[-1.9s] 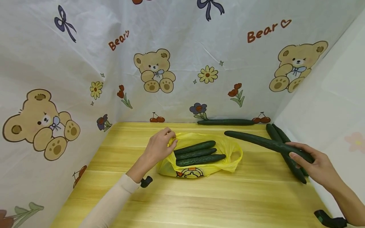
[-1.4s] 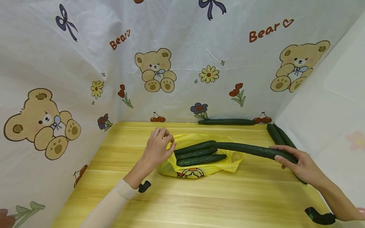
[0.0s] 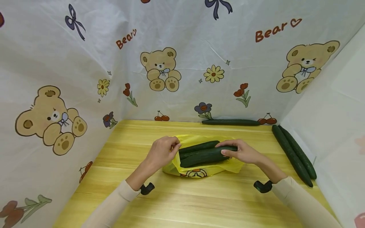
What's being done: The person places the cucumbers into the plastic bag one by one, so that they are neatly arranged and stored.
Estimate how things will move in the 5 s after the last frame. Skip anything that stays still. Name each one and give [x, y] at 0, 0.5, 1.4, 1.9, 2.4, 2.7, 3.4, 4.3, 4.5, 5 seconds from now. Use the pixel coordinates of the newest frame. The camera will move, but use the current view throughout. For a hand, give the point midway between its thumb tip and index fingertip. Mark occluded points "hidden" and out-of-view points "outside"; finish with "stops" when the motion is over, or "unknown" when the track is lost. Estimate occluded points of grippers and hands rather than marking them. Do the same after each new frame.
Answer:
right hand: [222, 150] [219, 153] [227, 160] [232, 163] [241, 164] [251, 161] [251, 151] [302, 163] stops

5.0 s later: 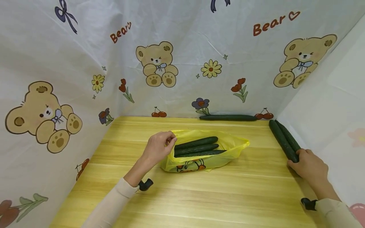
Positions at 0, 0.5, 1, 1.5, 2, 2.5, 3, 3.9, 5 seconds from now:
dark green cucumber: [287, 146] [292, 139] [294, 137] [291, 133] [286, 130] [280, 130] [273, 133] [230, 135] [197, 138]
right hand: [297, 159] [307, 149] [312, 145] [310, 138] [305, 136] [299, 135] [294, 135] [253, 132] [212, 134]

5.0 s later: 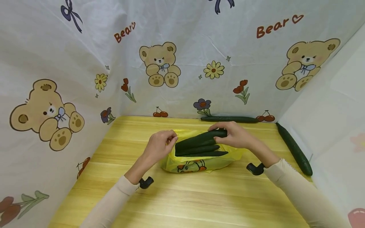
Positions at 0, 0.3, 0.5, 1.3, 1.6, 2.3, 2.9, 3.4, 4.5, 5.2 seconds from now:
dark green cucumber: [200, 139] [196, 139] [195, 140] [193, 142] [194, 145] [198, 146] stops
dark green cucumber: [295, 148] [295, 148] [295, 148] [295, 148] [295, 148] [295, 148] [295, 148] [295, 148] [297, 149] [306, 137]
right hand: [214, 135] [206, 137] [203, 137] [206, 139] [207, 141] [218, 139] [255, 141] [295, 149] [306, 158] [315, 140]

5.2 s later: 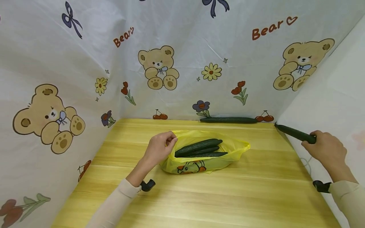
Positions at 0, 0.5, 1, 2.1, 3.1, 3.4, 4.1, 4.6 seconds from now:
dark green cucumber: [299, 135] [301, 129] [300, 128] [278, 127] [243, 134] [227, 139] [208, 144] [198, 147]
right hand: [313, 139] [316, 131] [319, 130] [299, 129] [265, 133] [254, 136] [228, 140] [211, 144]

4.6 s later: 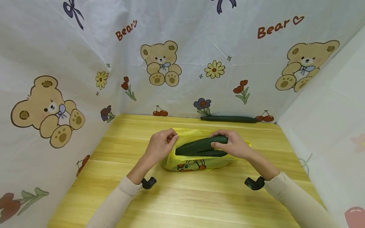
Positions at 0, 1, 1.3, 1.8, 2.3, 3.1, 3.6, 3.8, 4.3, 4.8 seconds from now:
right hand: [213, 142] [211, 147] [212, 146] [219, 142] [236, 128] [244, 121] [247, 122] [247, 123] [249, 126] [254, 126]

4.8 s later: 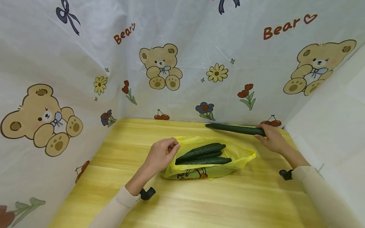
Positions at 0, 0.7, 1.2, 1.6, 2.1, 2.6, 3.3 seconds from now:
dark green cucumber: [236, 129] [256, 130] [262, 142] [243, 148] [215, 149] [203, 152] [199, 154]
right hand: [259, 132] [282, 135] [292, 145] [269, 148] [240, 147] [222, 149] [218, 151]

